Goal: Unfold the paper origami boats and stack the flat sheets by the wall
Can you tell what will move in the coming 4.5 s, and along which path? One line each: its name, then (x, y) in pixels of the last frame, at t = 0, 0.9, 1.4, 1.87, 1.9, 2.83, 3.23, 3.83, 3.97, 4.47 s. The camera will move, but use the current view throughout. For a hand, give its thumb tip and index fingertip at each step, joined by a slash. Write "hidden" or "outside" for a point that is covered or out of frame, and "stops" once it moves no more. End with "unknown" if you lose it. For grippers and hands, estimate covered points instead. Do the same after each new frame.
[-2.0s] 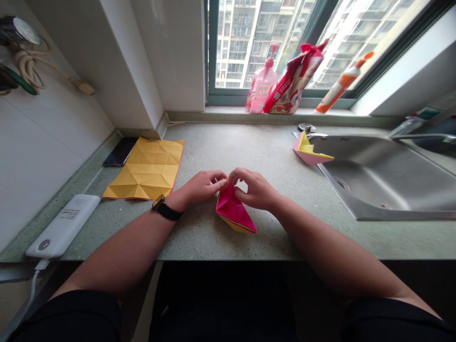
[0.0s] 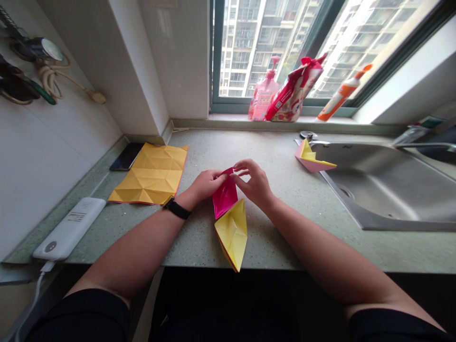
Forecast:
magenta origami paper boat: (225, 194) (231, 179) (225, 174) (236, 173) (236, 173) (229, 170) (227, 168) (234, 153) stops
left hand: (229, 175)/(231, 184) (223, 168)/(230, 162) (216, 167)/(223, 156) (222, 169)/(223, 173) (222, 168)/(222, 172) (218, 157)/(219, 163) (214, 151)/(224, 159) (215, 156)/(223, 159) (221, 165)/(225, 162) (212, 156)/(217, 158)
right hand: (231, 174)/(235, 172) (233, 169)/(231, 167) (236, 168)/(236, 170) (260, 154)/(258, 159) (260, 154)/(258, 158) (234, 169)/(232, 169) (234, 171)/(231, 170) (243, 161)/(241, 161) (244, 161)/(243, 160) (254, 156)/(253, 154)

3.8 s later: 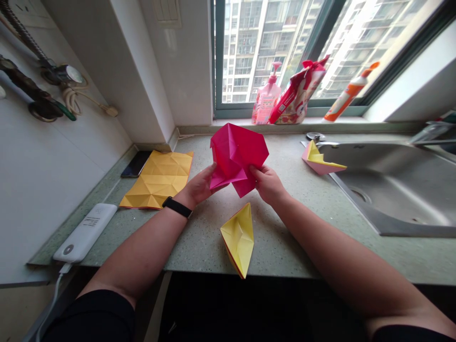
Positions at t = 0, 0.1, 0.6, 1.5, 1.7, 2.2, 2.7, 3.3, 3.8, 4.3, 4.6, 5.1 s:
magenta origami paper boat: (237, 158) (237, 157) (238, 157) (241, 160) (244, 158) (254, 153) (255, 152) (241, 159) (246, 164) (250, 176) (249, 175) (242, 181)
left hand: (219, 161)/(227, 164) (225, 169)/(229, 167) (216, 161)/(221, 163) (206, 165)/(208, 166) (206, 158)/(207, 159) (222, 170)/(218, 171) (216, 169)/(212, 170) (199, 153)/(194, 151) (205, 167)/(201, 169) (213, 188)/(220, 193) (216, 192)/(224, 195) (231, 190)/(231, 176)
right hand: (246, 165)/(246, 165) (248, 165)/(247, 165) (258, 160)/(257, 158) (270, 157)/(269, 157) (279, 153)/(278, 153) (288, 149)/(290, 149) (286, 151)/(287, 151) (275, 159)/(276, 156) (277, 161)/(279, 158) (301, 149)/(300, 144) (238, 184)/(236, 171) (230, 193)/(225, 182)

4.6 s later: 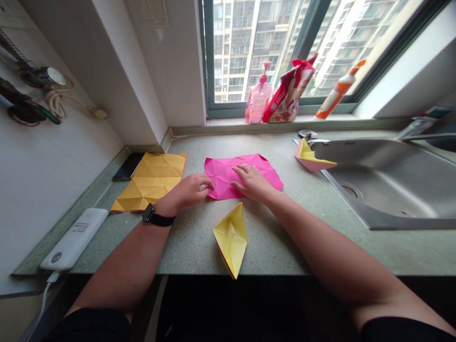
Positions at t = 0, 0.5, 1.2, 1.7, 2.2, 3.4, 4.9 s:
magenta origami paper boat: (241, 175) (234, 180) (231, 184) stops
left hand: (209, 193)/(217, 195) (225, 190)/(225, 176) (228, 202)/(222, 180) (229, 201)/(221, 180) (228, 202)/(222, 180) (223, 195)/(211, 175) (193, 176)/(193, 166)
right hand: (231, 184)/(230, 171) (224, 193)/(219, 182) (256, 178)/(260, 167) (228, 184)/(230, 174) (235, 169)/(247, 161) (237, 169)/(243, 158) (248, 171)/(250, 161)

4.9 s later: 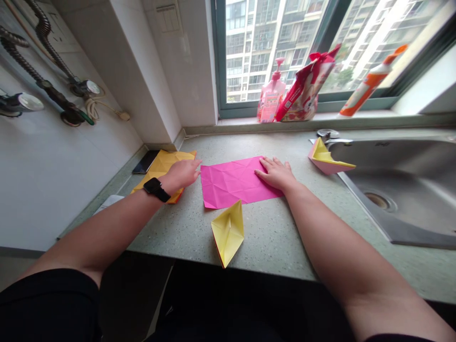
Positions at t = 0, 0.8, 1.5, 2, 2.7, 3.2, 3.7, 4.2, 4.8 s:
magenta origami paper boat: (238, 182) (238, 183) (231, 165) (168, 158) (161, 174) stops
left hand: (199, 173)/(201, 164) (212, 172)/(206, 170) (203, 153)/(200, 154) (142, 174)/(136, 172) (138, 187)/(136, 183) (132, 178)/(129, 177) (182, 170)/(176, 162) (182, 169)/(179, 162) (157, 195)/(160, 171)
right hand: (255, 170)/(258, 160) (255, 171)/(257, 162) (268, 158)/(263, 154) (269, 156)/(263, 154) (263, 160)/(259, 159) (261, 162)/(258, 159) stops

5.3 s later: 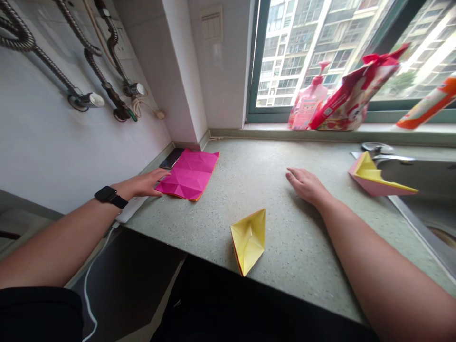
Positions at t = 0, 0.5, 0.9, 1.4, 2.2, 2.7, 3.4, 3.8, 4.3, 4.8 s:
light yellow origami paper boat: (249, 239) (249, 239) (249, 239) (249, 239) (249, 239) (254, 241) (254, 229) (261, 235) (263, 220) (261, 217)
magenta origami paper boat: hidden hidden hidden hidden hidden hidden (242, 234) (252, 243) (252, 222) (249, 215)
orange origami paper boat: hidden hidden hidden hidden hidden (235, 241) (235, 241) (235, 241) (235, 241) (237, 219)
right hand: (287, 174)/(284, 170) (287, 174)/(284, 170) (287, 174)/(284, 171) (286, 175)/(283, 171) (262, 191)/(268, 199) (260, 214)/(267, 215) (258, 202)/(256, 203) (258, 203)/(259, 207) (260, 197)/(255, 196) (259, 195)/(254, 193)

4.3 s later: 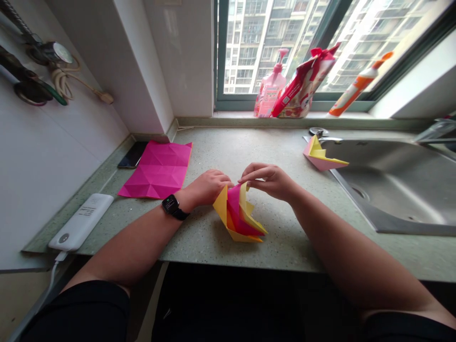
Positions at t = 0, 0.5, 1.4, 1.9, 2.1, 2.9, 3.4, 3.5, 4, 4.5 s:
light yellow origami paper boat: (249, 210) (246, 207) (252, 162) (233, 169) (226, 181) (225, 181) (226, 181) (226, 181) (231, 178) (228, 173)
magenta origami paper boat: (237, 213) (235, 206) (269, 229) stops
orange origami paper boat: (227, 219) (224, 215) (231, 229) stops
left hand: (228, 193)/(232, 192) (225, 176)/(224, 186) (234, 178)/(233, 179) (225, 172)/(224, 166) (223, 171)/(224, 168) (225, 169)/(228, 166) (228, 165)/(228, 171) (228, 164)/(227, 171) (227, 167)/(232, 164) (222, 165)/(226, 159)
right hand: (243, 187)/(237, 186) (242, 185)/(235, 183) (265, 150)/(264, 154) (249, 164)/(246, 166) (243, 169)/(240, 169) (239, 173)/(237, 165) (243, 170)/(244, 173) (242, 169)/(243, 173) (243, 164)/(241, 166) (242, 168)/(243, 170)

